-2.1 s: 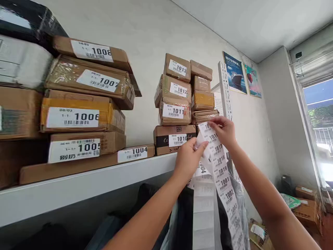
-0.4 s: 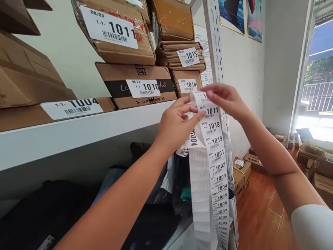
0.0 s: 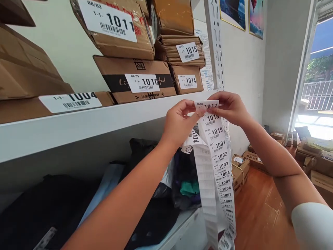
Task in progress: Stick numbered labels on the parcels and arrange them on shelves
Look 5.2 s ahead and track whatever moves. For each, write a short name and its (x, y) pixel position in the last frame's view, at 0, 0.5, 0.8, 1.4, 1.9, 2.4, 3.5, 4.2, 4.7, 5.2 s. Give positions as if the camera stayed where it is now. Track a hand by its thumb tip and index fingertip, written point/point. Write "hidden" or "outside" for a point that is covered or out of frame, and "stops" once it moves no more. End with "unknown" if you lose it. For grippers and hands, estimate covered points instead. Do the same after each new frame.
long strip of numbered labels: (217, 163) (215, 168) (207, 161) (199, 138) (193, 135) (191, 138) (185, 136) (181, 135) (178, 137) (196, 140)
white label 1016: (202, 101) (202, 110) (203, 115) (172, 74) (178, 12) (180, 16) stops
white label 1017: (207, 106) (208, 119) (204, 126) (184, 91) (177, 77) (178, 74) (171, 60) outside outside outside
white label 1018: (211, 119) (211, 126) (206, 138) (193, 107) (186, 96) (187, 94) (178, 84) (169, 69) (142, 52) (195, 82)
white label 1019: (215, 132) (214, 136) (211, 148) (201, 121) (192, 113) (192, 112) (181, 102) (177, 88) (158, 73) (198, 103)
left hand: (207, 108)/(201, 110) (202, 108)/(201, 125) (204, 116)/(197, 118) (188, 75)/(177, 76) (175, 94)/(174, 103) (172, 91)/(163, 106) (174, 68)/(171, 81) (176, 90)/(172, 98) (153, 73)/(157, 94) (196, 109)/(193, 120)
right hand: (207, 112)/(207, 106) (207, 121)/(206, 117) (207, 116)/(206, 109) (175, 66)/(181, 70) (183, 17)/(185, 10) (185, 12)/outside (169, 57)/(178, 59) outside outside (217, 117)/(214, 110)

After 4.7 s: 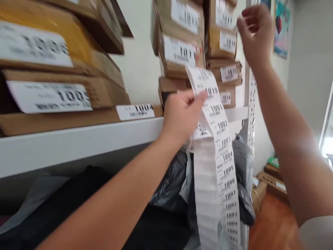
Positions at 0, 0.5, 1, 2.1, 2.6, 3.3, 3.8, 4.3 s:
long strip of numbered labels: (217, 153) (235, 159) (230, 195) (213, 138) (211, 133) (211, 136) stops
white label 1018: (202, 75) (245, 106) (235, 133) outside outside outside outside outside
white label 1019: (209, 92) (242, 121) (234, 148) (214, 107) (215, 109) stops
left hand: (206, 92)/(204, 110) (240, 127)/(232, 136) (240, 139)/(232, 140) (202, 118)/(185, 128) (201, 117)/(184, 129) (201, 120)/(185, 132) stops
right hand: (238, 29)/(237, 32) (265, 139)/(254, 129) (236, 137)/(239, 129) outside outside outside (221, 10)/outside (225, 6)/outside

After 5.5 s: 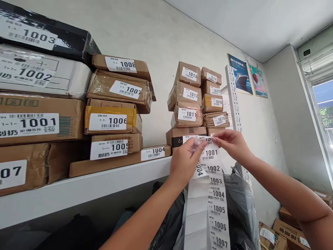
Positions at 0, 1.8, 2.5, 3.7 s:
long strip of numbered labels: (211, 193) (203, 159) stops
white label 1019: (206, 141) (220, 68) hidden (221, 70)
left hand: (206, 142)/(200, 152) (201, 149)/(191, 161) (200, 149)/(188, 161) (199, 149)/(188, 161)
right hand: (208, 141)/(212, 139) (214, 73)/(218, 71) unknown

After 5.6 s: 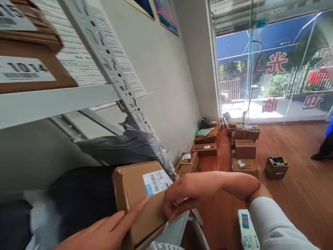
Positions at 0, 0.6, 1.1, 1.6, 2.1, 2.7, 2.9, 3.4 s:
white label 1019: (174, 221) (195, 200) (160, 221) (151, 227) (141, 235) (133, 225) (130, 232) (140, 227)
small flat cardboard box: (143, 198) (170, 203) (147, 238) (146, 238) (130, 248) (129, 242) (126, 248) (133, 240)
right hand: (168, 228)/(173, 221) (191, 200)/(192, 199) (172, 208)/(162, 218) unknown

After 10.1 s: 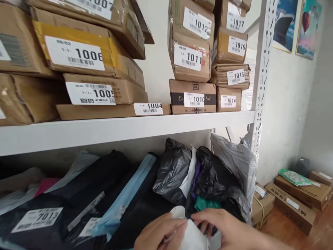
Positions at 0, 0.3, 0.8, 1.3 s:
long strip of numbered labels: (188, 235) (208, 249) outside outside
right hand: outside/(189, 227) outside/(210, 231) (220, 243)/(221, 246) outside

